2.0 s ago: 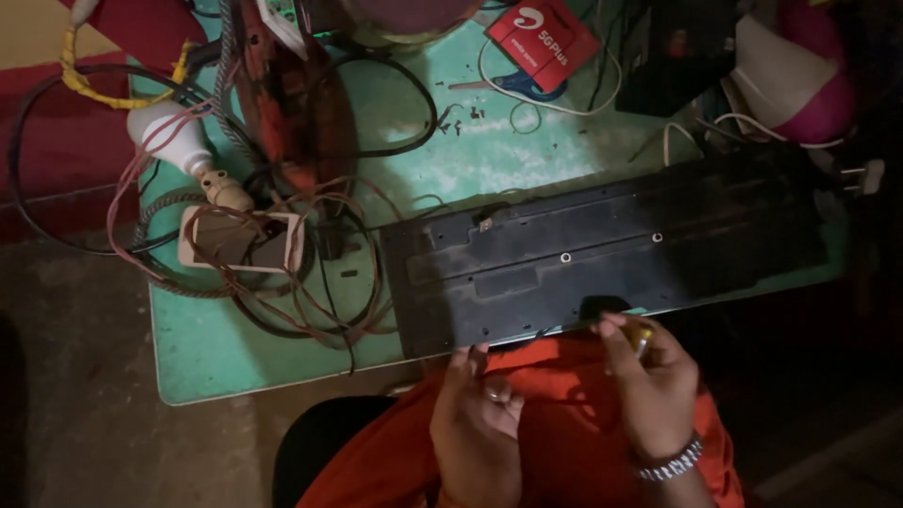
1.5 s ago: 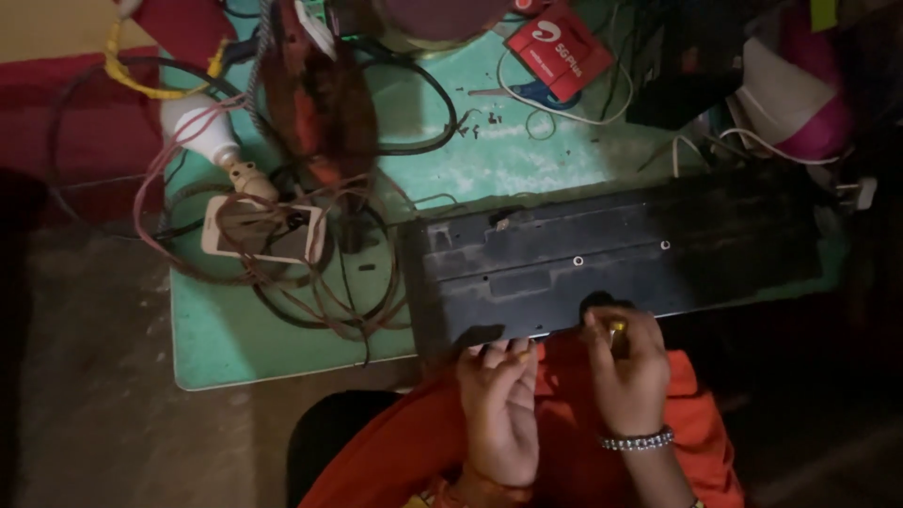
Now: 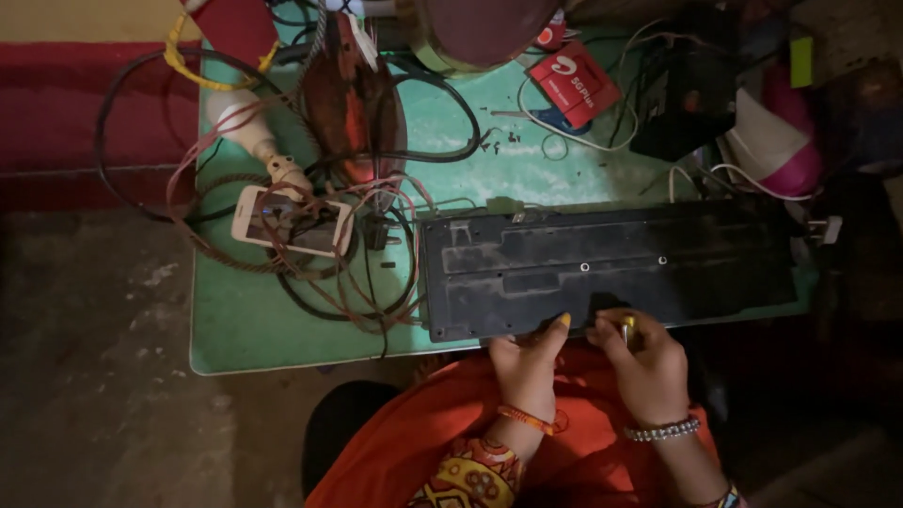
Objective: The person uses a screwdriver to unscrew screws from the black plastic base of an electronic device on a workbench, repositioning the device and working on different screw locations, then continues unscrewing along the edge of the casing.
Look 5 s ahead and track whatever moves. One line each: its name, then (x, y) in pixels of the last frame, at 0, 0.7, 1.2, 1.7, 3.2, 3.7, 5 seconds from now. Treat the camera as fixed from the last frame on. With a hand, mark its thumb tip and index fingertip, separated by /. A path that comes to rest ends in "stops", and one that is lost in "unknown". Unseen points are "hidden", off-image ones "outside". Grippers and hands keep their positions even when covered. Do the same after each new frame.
yellow-handled screwdriver: (626, 329) (604, 322) (602, 324) (595, 323) (592, 325) (609, 330) (593, 324)
right hand: (603, 325)/(605, 314) (590, 321)/(598, 315) (590, 319)/(601, 322) (582, 318)/(596, 318) (586, 324)/(596, 323) stops

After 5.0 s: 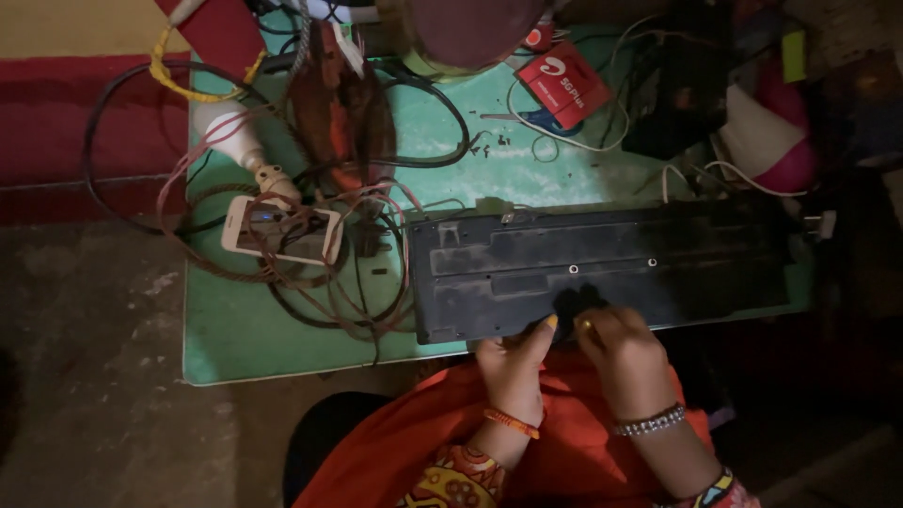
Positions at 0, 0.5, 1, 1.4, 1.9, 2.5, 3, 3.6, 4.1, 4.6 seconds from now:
yellow-handled screwdriver: (587, 326) (633, 332) (687, 339) (654, 348) (647, 353) (644, 350) (638, 339) (627, 324) (640, 319) (638, 329)
left hand: (549, 320)/(536, 316) (548, 320)/(535, 311) (551, 317)/(540, 315) (548, 316)/(536, 318) (547, 317)/(534, 322) (546, 317)/(534, 335) (545, 319)/(530, 328) stops
right hand: (582, 326)/(586, 315) (572, 325)/(600, 315) (737, 331)/(717, 320) (661, 359)/(686, 341) (649, 362)/(673, 349) (647, 359)/(673, 346) (648, 347)/(667, 325) (613, 311)/(660, 331) (656, 334)/(641, 310) (664, 345)/(636, 326)

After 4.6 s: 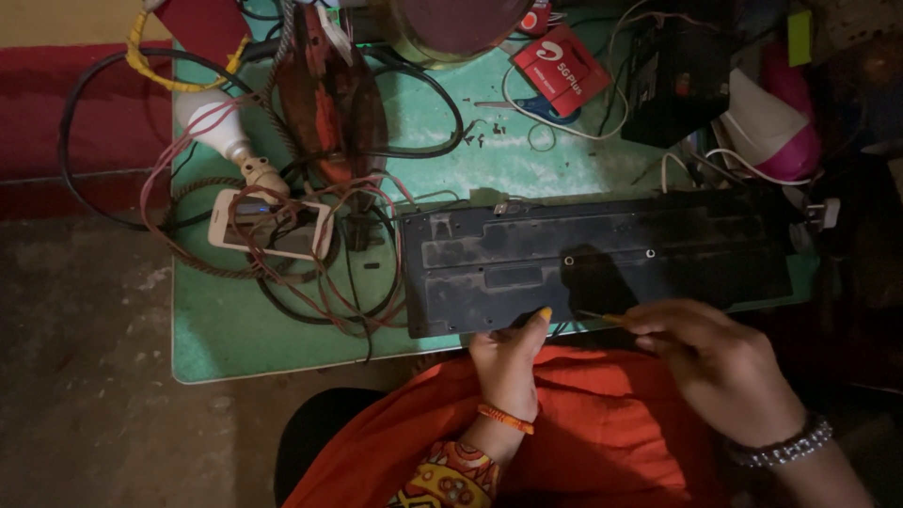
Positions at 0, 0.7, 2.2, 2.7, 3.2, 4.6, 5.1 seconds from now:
yellow-handled screwdriver: (638, 325) (636, 326) (756, 302) (654, 342) (647, 337) (643, 318) (642, 319)
left hand: (543, 313)/(530, 321) (545, 313)/(532, 319) (544, 313)/(529, 309) (542, 308)/(529, 302) (540, 307)/(530, 305) (546, 313)/(535, 312) (546, 312)/(537, 316)
right hand: (665, 340)/(635, 321) (662, 346)/(635, 322) (761, 328)/(776, 326) (661, 349)/(681, 340) (652, 347)/(677, 330) (655, 336)/(660, 319) (644, 341)/(651, 317)

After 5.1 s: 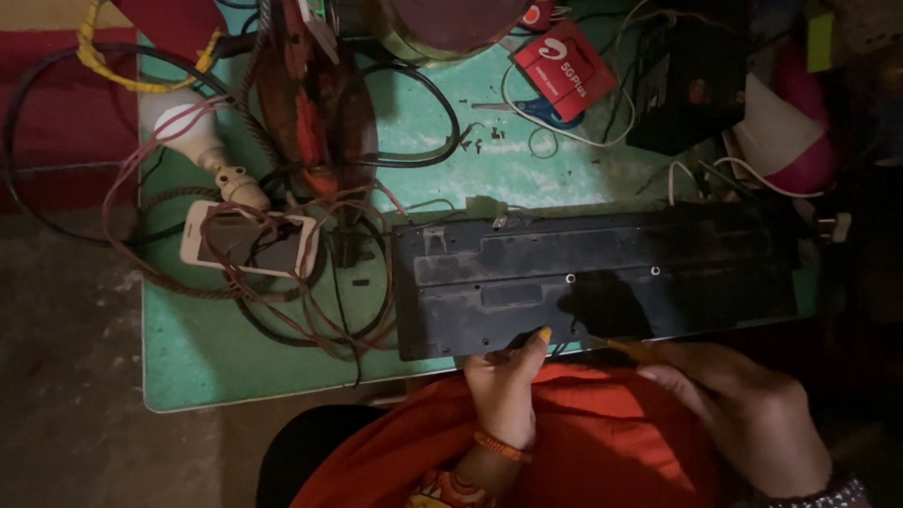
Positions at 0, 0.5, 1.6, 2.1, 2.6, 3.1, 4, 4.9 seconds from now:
yellow-handled screwdriver: (646, 353) (636, 355) (609, 350) (612, 357) (579, 337) (559, 329) (717, 341) (657, 368)
left hand: (541, 337)/(531, 341) (539, 340)/(528, 338) (536, 334)/(532, 330) (536, 333)/(529, 327) (536, 333)/(532, 342) (534, 334)/(525, 336) (542, 327)/(526, 363) (543, 326)/(532, 336)
right hand: (648, 377)/(656, 350) (653, 404)/(637, 356) (602, 367)/(603, 358) (618, 345)/(614, 374) (575, 347)/(580, 326) (579, 343)/(577, 330) (721, 375)/(750, 361) (658, 382)/(661, 363)

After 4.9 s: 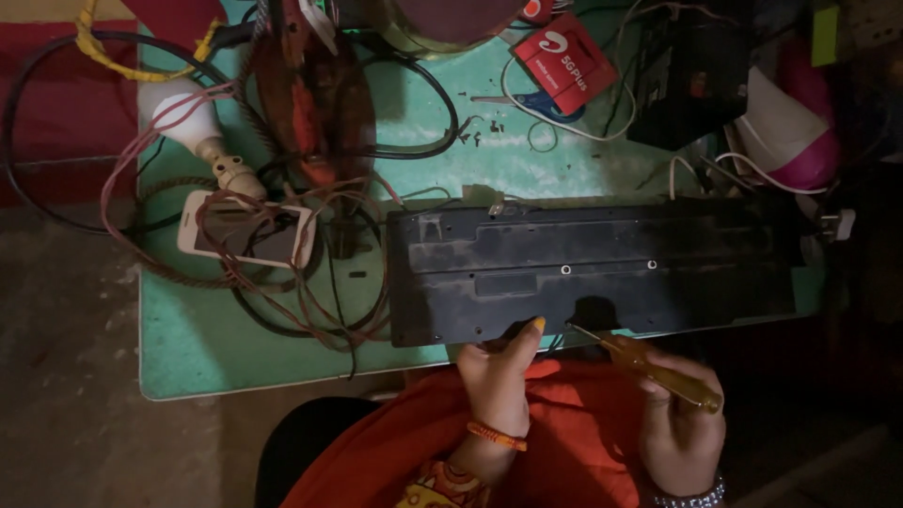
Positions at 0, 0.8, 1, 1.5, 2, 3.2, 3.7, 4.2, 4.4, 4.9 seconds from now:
black plastic keyboard: (593, 270) (594, 271) (596, 270) (591, 272) (580, 273) (567, 274) stops
yellow-handled screwdriver: (648, 367) (653, 364) (654, 363) (636, 341) (602, 338) stops
left hand: (535, 325)/(523, 335) (537, 326)/(527, 328) (540, 327)/(528, 340) (537, 323)/(524, 317) (536, 326)/(528, 319) (532, 323)/(528, 333) (533, 321)/(529, 338) (531, 321)/(524, 339) (531, 320)/(525, 338) (534, 320)/(528, 344)
right hand: (648, 381)/(652, 362) (652, 374)/(659, 349) (653, 372)/(659, 348) (642, 357)/(637, 332) (639, 375)/(623, 337) (636, 357)/(611, 335) (621, 371)/(608, 341) (606, 364)/(594, 328) (616, 362)/(595, 331) (624, 361)/(592, 322)

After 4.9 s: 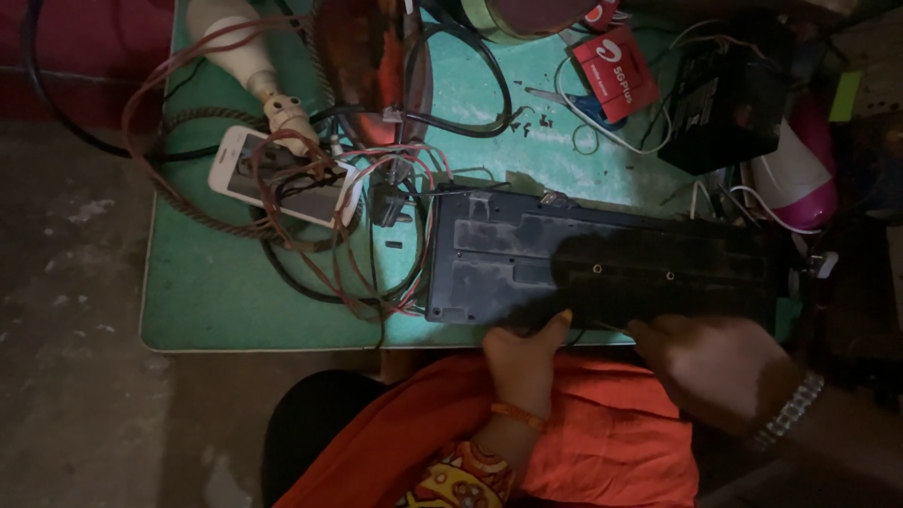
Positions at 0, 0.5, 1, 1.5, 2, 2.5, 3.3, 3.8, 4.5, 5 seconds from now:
left hand: (567, 314)/(559, 337) (568, 313)/(564, 322) (565, 314)/(556, 327) (568, 315)/(555, 333) (561, 316)/(554, 334) (567, 316)/(549, 341) (562, 315)/(552, 328) (563, 312)/(555, 311) (563, 307)/(551, 323) (567, 309)/(553, 327)
right hand: (656, 361)/(624, 322) (652, 366)/(625, 327) (628, 327)/(633, 341) (639, 338)/(653, 346) (648, 368)/(628, 349) (635, 329)/(624, 356) (643, 366)/(629, 335) (657, 366)/(615, 332) (633, 324)/(634, 334) (637, 330)/(647, 338)

